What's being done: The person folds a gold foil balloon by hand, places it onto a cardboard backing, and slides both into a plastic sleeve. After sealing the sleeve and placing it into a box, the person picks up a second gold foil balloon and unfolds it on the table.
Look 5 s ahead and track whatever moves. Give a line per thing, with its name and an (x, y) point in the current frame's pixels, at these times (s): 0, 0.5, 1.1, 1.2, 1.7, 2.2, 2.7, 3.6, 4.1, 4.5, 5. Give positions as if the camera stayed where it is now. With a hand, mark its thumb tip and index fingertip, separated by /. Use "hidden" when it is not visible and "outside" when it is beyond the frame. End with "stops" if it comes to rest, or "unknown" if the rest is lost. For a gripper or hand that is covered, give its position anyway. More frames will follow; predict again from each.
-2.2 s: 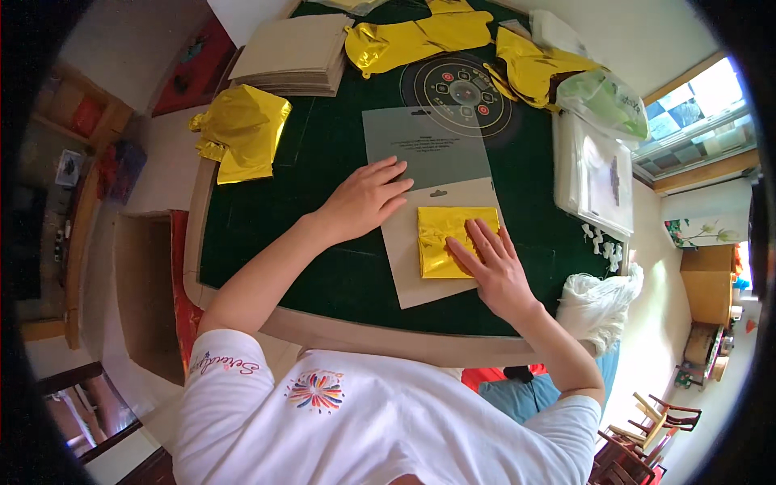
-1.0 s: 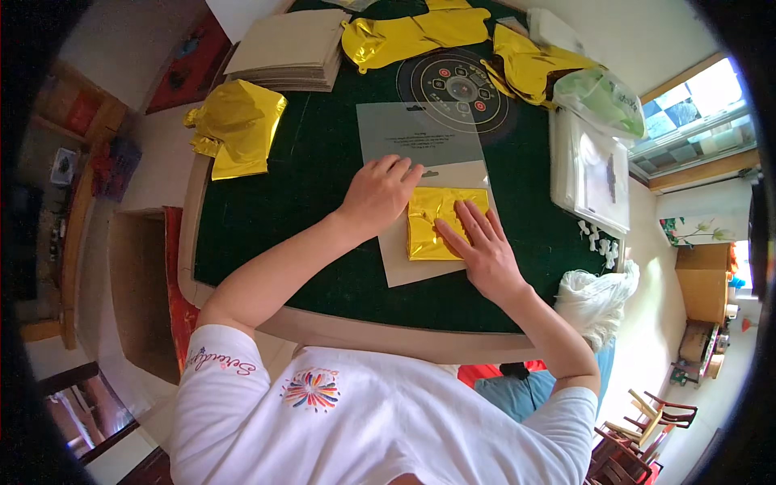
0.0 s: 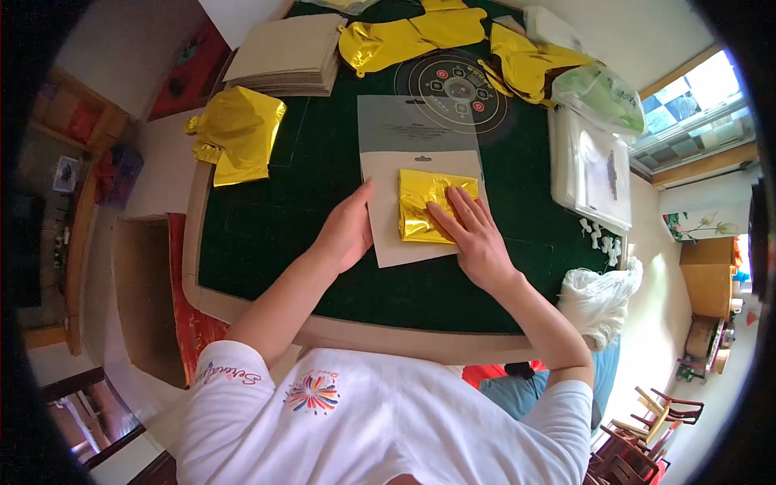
folded gold foil balloon: (438, 207) (434, 205) (428, 218) (429, 219) (434, 209) (409, 187) (419, 175) (407, 171) (420, 166) (406, 175) (373, 187)
brown cardboard backing card: (426, 206) (421, 202) (412, 215) (413, 215) (423, 207) (398, 178) (411, 168) (393, 164) (410, 161) (396, 169) (365, 182)
clear plastic sleeve with printed text: (418, 137) (415, 132) (398, 145) (398, 146) (415, 134) (406, 119) (418, 115) (391, 115) (413, 118) (396, 123) (365, 160)
left hand: (368, 175)/(389, 177) (368, 169)/(401, 170) (418, 197)/(423, 177) (423, 194)/(429, 178) (448, 171)/(451, 154) (380, 164)/(403, 155) (356, 147)/(357, 141) (399, 182)/(385, 156) (426, 228)/(437, 211) (350, 210)/(341, 178) (382, 201)/(383, 186)
right hand: (463, 235)/(433, 203) (459, 234)/(427, 202) (452, 239)/(418, 215) (451, 240)/(416, 217) (460, 231)/(428, 204) (438, 225)/(407, 186) (445, 215)/(417, 174) (433, 210)/(405, 169) (437, 202)/(416, 166) (434, 211)/(404, 171) (397, 221)/(370, 184)

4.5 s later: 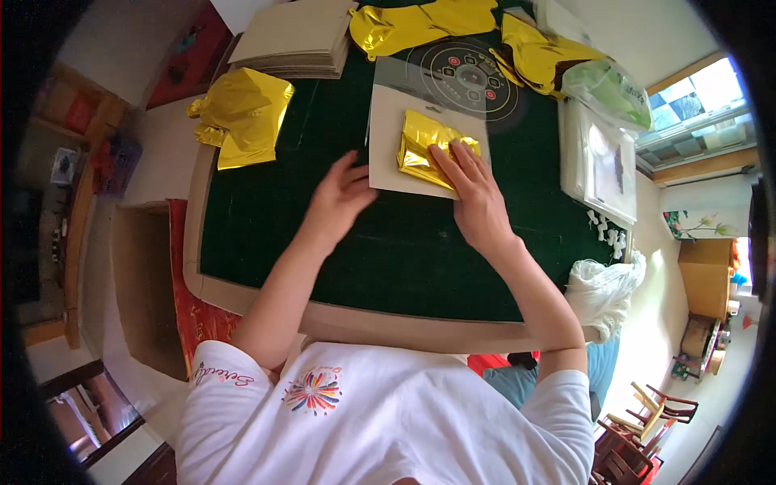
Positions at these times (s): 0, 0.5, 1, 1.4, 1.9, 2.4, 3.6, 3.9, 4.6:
folded gold foil balloon: (438, 152) (404, 163) (399, 165) (380, 181) (380, 179) (382, 171) (415, 149) (423, 145) (432, 148)
brown cardboard backing card: (427, 145) (395, 157) (391, 165) (372, 176) (374, 177) (376, 168) (411, 149) (419, 145) (428, 147)
clear plastic sleeve with printed text: (428, 97) (395, 135) (391, 152) (370, 163) (371, 163) (376, 155) (409, 139) (417, 136) (426, 138)
left hand: (378, 187)/(366, 153) (413, 178)/(411, 164) (402, 233)/(408, 202) (376, 231)/(366, 194) (389, 234)/(386, 189) (423, 228)/(422, 176) (449, 192)/(450, 150) (454, 184)/(457, 143) (446, 188)/(446, 143)
right hand: (465, 190)/(437, 147) (427, 200)/(402, 159) (418, 197)/(394, 165) (407, 223)/(390, 194) (461, 185)/(464, 172) (453, 180)/(455, 183) (476, 168)/(467, 167) (476, 170)/(467, 168) (479, 182)/(466, 179)

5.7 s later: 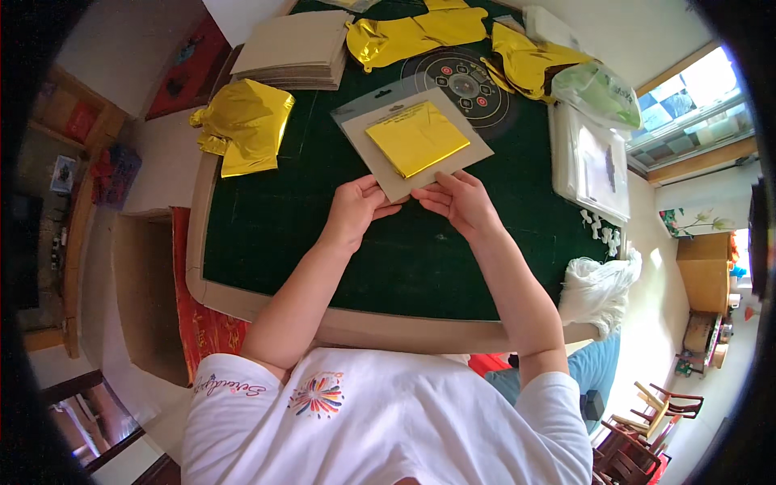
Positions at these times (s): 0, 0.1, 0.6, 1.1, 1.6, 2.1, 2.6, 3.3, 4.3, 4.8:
folded gold foil balloon: (417, 139) (408, 138) (397, 133) (405, 134) (417, 146) (391, 160) (391, 158) (397, 158) stops
brown cardboard backing card: (415, 142) (406, 140) (397, 136) (404, 139) (412, 152) (387, 167) stops
clear plastic sleeve with printed text: (410, 136) (401, 134) (393, 130) (402, 135) (412, 156) (388, 169) stops
left hand: (390, 185)/(396, 176) (386, 185)/(393, 176) (372, 174)/(376, 165) (395, 166)/(403, 160) (370, 212)/(372, 214) (349, 197)/(354, 169) (357, 205)/(354, 174) (360, 204)/(358, 182) (363, 232)/(360, 219) (372, 231)/(370, 208)
right hand: (439, 171)/(429, 171) (433, 167)/(423, 168) (427, 162)/(413, 165) (428, 170)/(416, 169) (434, 187)/(420, 190) (401, 222)/(383, 196) (402, 229)/(382, 203) (426, 232)/(409, 197) (390, 208)/(384, 179) (383, 202)/(380, 173)

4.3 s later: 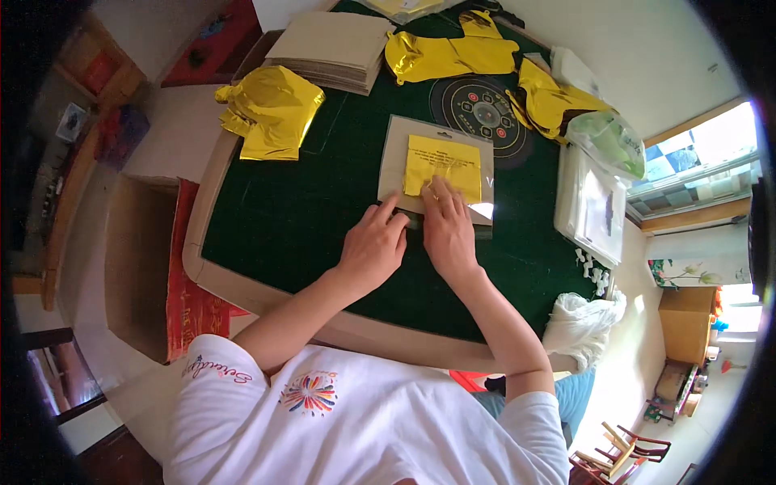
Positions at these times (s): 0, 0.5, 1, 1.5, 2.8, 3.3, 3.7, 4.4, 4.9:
folded gold foil balloon: (443, 169) (443, 172) (452, 170) (451, 166) (449, 164) (453, 161) (446, 163) (452, 157) (458, 153)
brown cardboard backing card: (436, 171) (437, 172) (444, 170) (445, 167) (443, 167) (449, 165) (445, 163) (448, 159) (454, 153)
clear plastic sleeve with printed text: (436, 175) (437, 175) (444, 174) (445, 171) (443, 170) (449, 168) (445, 167) (448, 162) (454, 157)
left hand: (402, 230)/(403, 218) (408, 231)/(412, 210) (433, 220)/(433, 203) (421, 225)/(430, 208) (426, 213)/(431, 192) (395, 192)/(400, 170) (401, 178)/(404, 162) (418, 155)/(425, 136) (433, 155)/(443, 136)
right hand: (427, 214)/(428, 185) (424, 207)/(428, 180) (432, 211)/(434, 184) (430, 202)/(430, 172) (422, 201)/(423, 168) (427, 195)/(428, 165) (422, 196)/(417, 170) (432, 200)/(434, 169) (459, 212)/(465, 183)

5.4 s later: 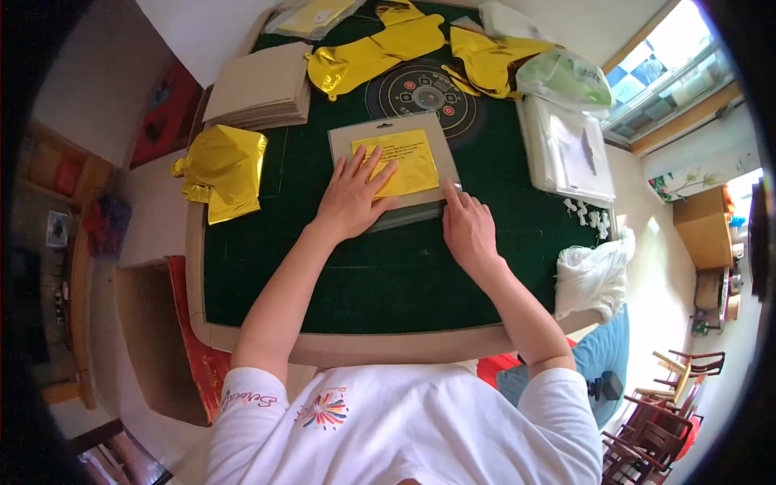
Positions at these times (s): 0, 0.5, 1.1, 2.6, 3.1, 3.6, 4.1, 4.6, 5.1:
folded gold foil balloon: (394, 164) (392, 164) (392, 165) (389, 197) (389, 195) (392, 201) (405, 196) stops
brown cardboard backing card: (394, 164) (392, 163) (393, 166) (391, 196) (390, 195) (393, 200) (403, 194) stops
clear plastic sleeve with printed text: (395, 169) (393, 168) (395, 172) (391, 202) (390, 201) (393, 207) (403, 201) stops
left hand: (396, 200)/(394, 162) (387, 197)/(387, 161) (384, 197)/(383, 163) (369, 303)/(380, 279) (370, 295)/(381, 273) (353, 252)/(355, 221) (365, 248)/(365, 222) (376, 248)/(378, 221) (324, 243)/(323, 237)
right hand: (451, 207)/(448, 179) (426, 201)/(429, 179) (414, 238)/(402, 213) (384, 270)/(364, 250) (385, 244)/(390, 242) (420, 260)/(406, 247) (430, 258)/(414, 224) (560, 205)/(564, 203) (559, 215)/(562, 212)

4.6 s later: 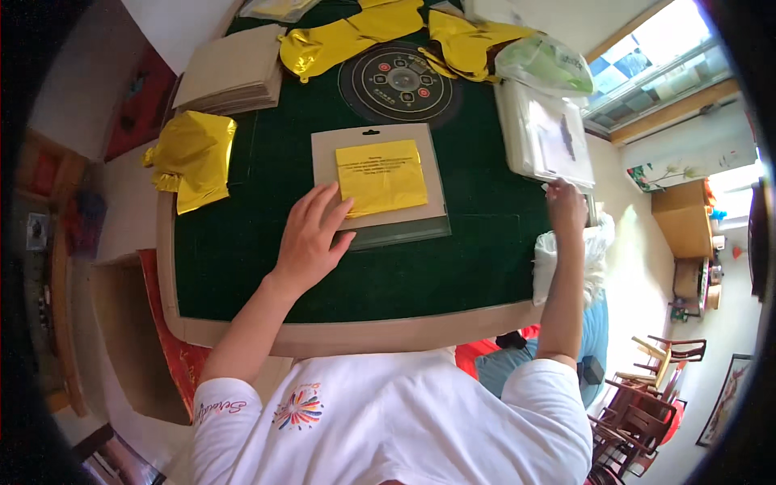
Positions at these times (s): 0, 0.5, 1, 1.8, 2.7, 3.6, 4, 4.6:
clear plastic sleeve with printed text: (380, 184) (380, 184) (380, 184) (371, 189) (363, 193) (362, 190) (369, 191) (374, 173)
small white ribbon bundle: hidden hidden (367, 254) (338, 242) (321, 240) (320, 227) (329, 208) (329, 195)
small white ribbon bundle: hidden hidden (403, 219) (494, 181) stops
left hand: (345, 231)/(347, 201) (288, 226)/(287, 219) (346, 272)/(348, 252) (325, 264)/(324, 258) (309, 259)/(305, 258) (317, 284)/(308, 241) (338, 267)/(325, 229) (287, 172)/(290, 161)
right hand: (546, 189)/(550, 187) (544, 199)/(548, 196) (376, 237)/(376, 229) (366, 248)/(358, 227) (338, 234)/(335, 227) (348, 229)/(345, 221) (355, 230)/(352, 220) (527, 95)/(524, 84)

